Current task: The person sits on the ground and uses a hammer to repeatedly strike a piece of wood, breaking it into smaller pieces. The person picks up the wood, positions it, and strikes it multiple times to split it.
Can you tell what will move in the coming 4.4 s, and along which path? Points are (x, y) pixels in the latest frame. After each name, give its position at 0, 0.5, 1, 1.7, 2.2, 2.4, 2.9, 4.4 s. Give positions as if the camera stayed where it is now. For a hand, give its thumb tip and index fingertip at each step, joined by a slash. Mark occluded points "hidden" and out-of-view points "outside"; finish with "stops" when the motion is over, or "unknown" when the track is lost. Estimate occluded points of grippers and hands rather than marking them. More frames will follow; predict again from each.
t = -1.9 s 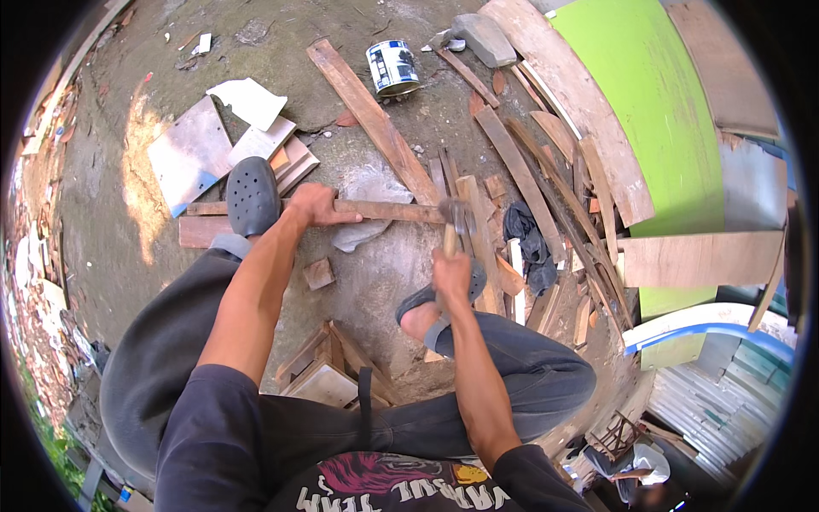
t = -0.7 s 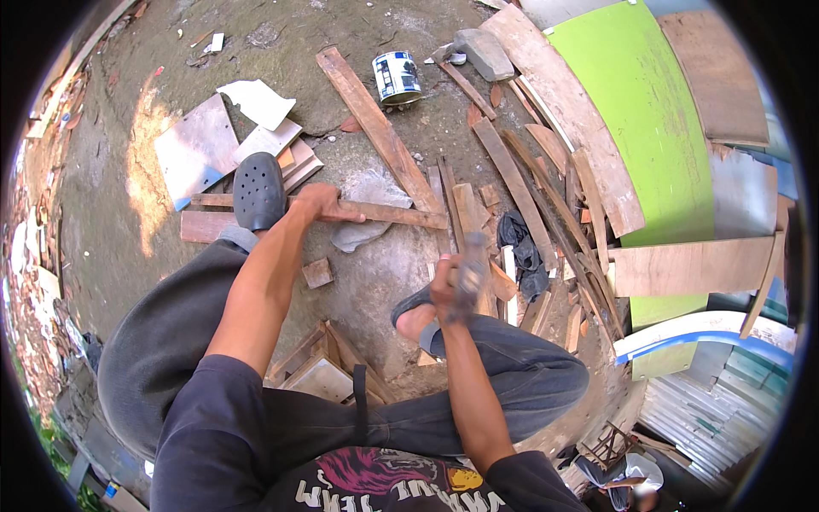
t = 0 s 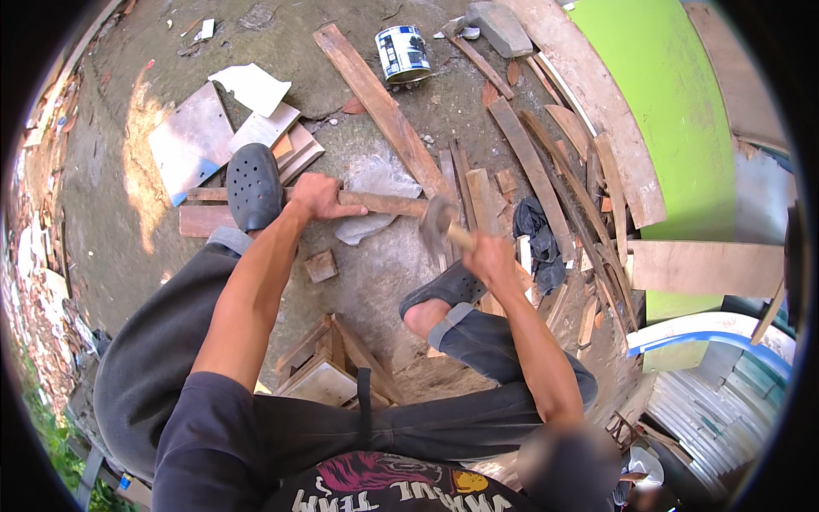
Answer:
claw hammer with wooden handle: (453, 233) (448, 237) (462, 269) (503, 237) (486, 246) (500, 215) (501, 231) (455, 250)
right hand: (468, 249)/(475, 244) (457, 248)/(462, 242) (470, 256)/(474, 246) (472, 229)/(472, 240) (460, 239)/(456, 247) (471, 229)/(471, 241) (468, 238)/(471, 256) (451, 258)/(456, 263)

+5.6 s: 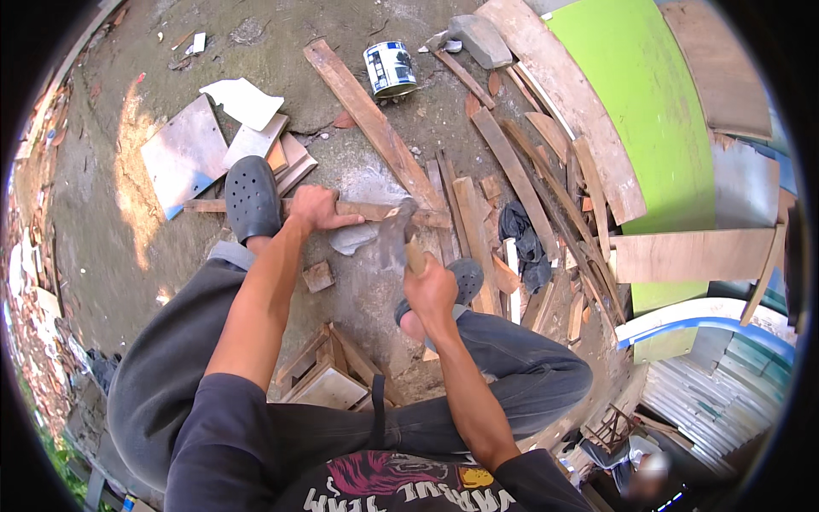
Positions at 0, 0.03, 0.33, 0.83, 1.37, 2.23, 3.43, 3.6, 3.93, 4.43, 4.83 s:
claw hammer with wooden handle: (409, 247) (401, 251) (407, 243) (503, 231) (475, 232) (588, 246) (463, 252) (419, 252) (464, 311) (431, 343) (415, 338)
narrow wooden beam: (320, 209) (321, 207) (331, 205) (325, 204) (325, 202) (320, 203) (328, 204) (323, 204) (346, 204) stops
left hand: (361, 223)/(326, 207) (361, 222)/(325, 206) (367, 218)/(331, 203) (364, 218)/(327, 204) (363, 222)/(328, 206) (360, 218)/(325, 203) (367, 219)/(333, 200) (361, 217)/(329, 191) (362, 213)/(336, 182) (338, 217)/(329, 184) (340, 204)/(334, 179)
right hand: (413, 267)/(422, 263) (405, 269)/(414, 264) (416, 269)/(423, 265) (481, 232)/(481, 246) (454, 245)/(452, 260) (533, 220)/(528, 234) (439, 249)/(438, 259) (414, 275)/(416, 284) (469, 341)/(473, 338) (449, 357)/(447, 355) (437, 353)/(436, 351)

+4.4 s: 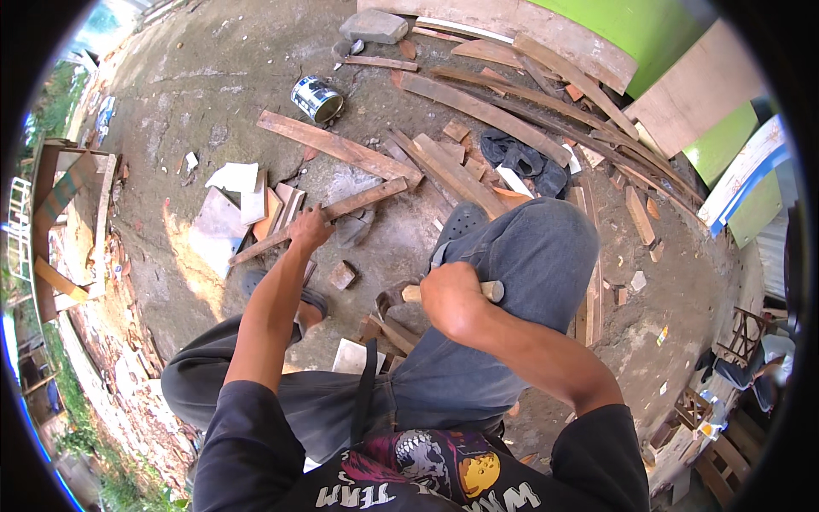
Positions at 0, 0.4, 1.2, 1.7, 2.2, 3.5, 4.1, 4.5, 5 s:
claw hammer with wooden handle: (412, 294) (395, 294) (385, 273) (377, 243) (396, 232) (410, 234) (417, 242) (418, 238) (405, 237)
narrow wooden beam: (320, 216) (322, 212) (303, 170) (295, 193) (268, 239) (288, 254) stops
grey stone chunk: (354, 229) (354, 229) (354, 229) (354, 229) (354, 229) (350, 232) (238, 103) (235, 79) hidden
left hand: (335, 230)/(318, 209) (329, 219)/(318, 204) (296, 150)/(310, 170) (292, 149)/(315, 165) (283, 214)/(281, 215) (381, 256)/(354, 231) (322, 179)/(302, 165) (347, 232)/(332, 204) (341, 219)/(340, 206)
right hand: (436, 302)/(439, 302) (423, 302)/(427, 301) (412, 281)/(416, 282) (400, 263)/(409, 253) (412, 255)/(434, 238) (426, 256)/(447, 244) (434, 265)/(452, 251) (434, 260)/(454, 247) (419, 258)/(438, 242)

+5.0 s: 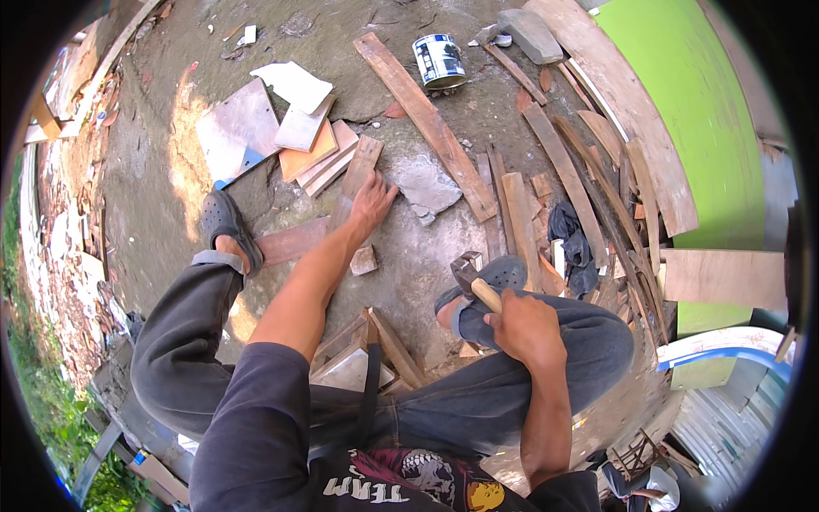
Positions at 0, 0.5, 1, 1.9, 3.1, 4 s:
narrow wooden beam: (343, 211) (343, 211) (343, 211) (343, 211) (343, 211) (325, 227)
small grey stone fragment: (385, 194) (385, 194) (389, 186) (289, 48) stops
left hand: (385, 197)/(390, 181) (383, 215)/(385, 205) (396, 197)/(379, 181) (363, 220)/(360, 200) (370, 223)/(368, 211) (354, 151)/(322, 138)

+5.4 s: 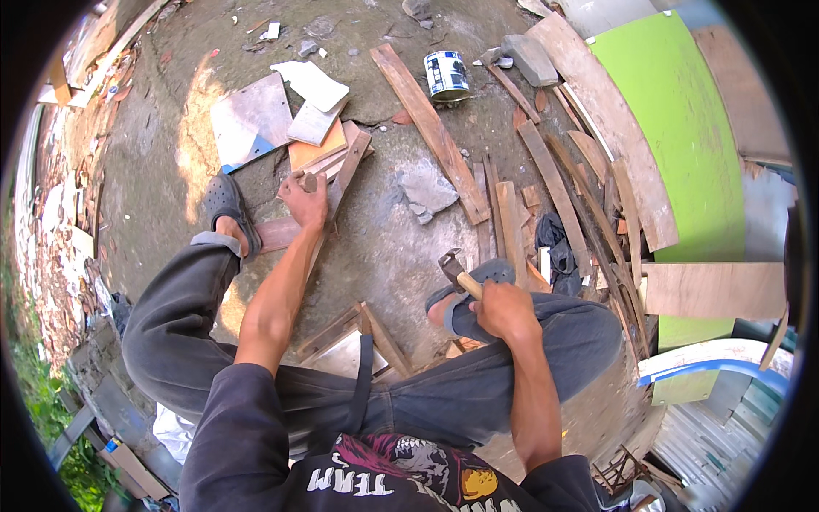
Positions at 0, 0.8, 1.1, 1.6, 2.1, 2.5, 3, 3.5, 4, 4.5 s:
claw hammer with wooden handle: (466, 280) (464, 279) (465, 280) (466, 280) (453, 264) (424, 246) (441, 241) (391, 189) (403, 179) (412, 168)
narrow wooden beam: (325, 224) (350, 226) (354, 224) (355, 226) (351, 240) (351, 240) (364, 217) (360, 228) (357, 234) (362, 235)
small wooden block: (303, 183) hidden hidden hidden (330, 216) hidden hidden hidden hidden (374, 227)
left hand: (320, 181)/(305, 177) (366, 220)/(351, 213) (369, 216)/(353, 212) (370, 219)/(359, 212) (351, 222)/(329, 232) (366, 208)/(344, 213) (379, 242)/(372, 206) (377, 244)/(361, 217) (380, 229)/(361, 203) (380, 238)/(363, 211)
right hand: (473, 305)/(491, 299) (473, 304)/(488, 300) (472, 306)/(489, 300) (473, 307)/(491, 302) (470, 289)/(470, 284) (427, 262)/(430, 271) (456, 241)/(453, 242) (412, 169)/(418, 172) (423, 154)/(428, 152) (434, 143)/(439, 146)

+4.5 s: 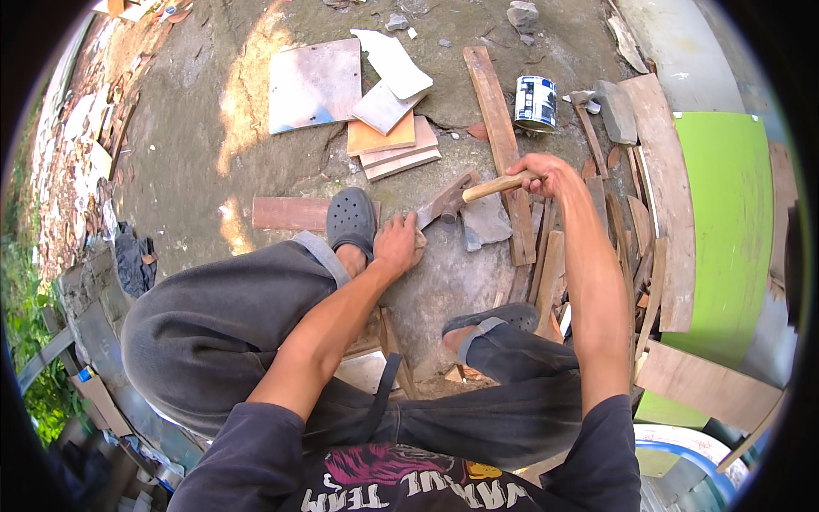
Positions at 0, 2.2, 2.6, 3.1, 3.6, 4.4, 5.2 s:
claw hammer with wooden handle: (476, 192) (472, 186) (463, 178) (464, 178) (460, 187) (453, 188) (444, 193)
wide brown wooden plank: (503, 147) (528, 245) (523, 244) (557, 241) (576, 230) (548, 207) (513, 238)
left hand: (420, 251)/(411, 217) (485, 201)/(473, 203) (482, 196)/(465, 197) (473, 197)/(460, 194) (466, 205)/(461, 201) (462, 208)/(457, 203) (452, 215)/(446, 210)
right hand: (508, 174)/(510, 178) (522, 293)/(546, 274) (516, 258)/(542, 237) (551, 273)/(571, 257) (554, 264)/(580, 244) (553, 256)/(577, 220) (531, 262)/(559, 236)

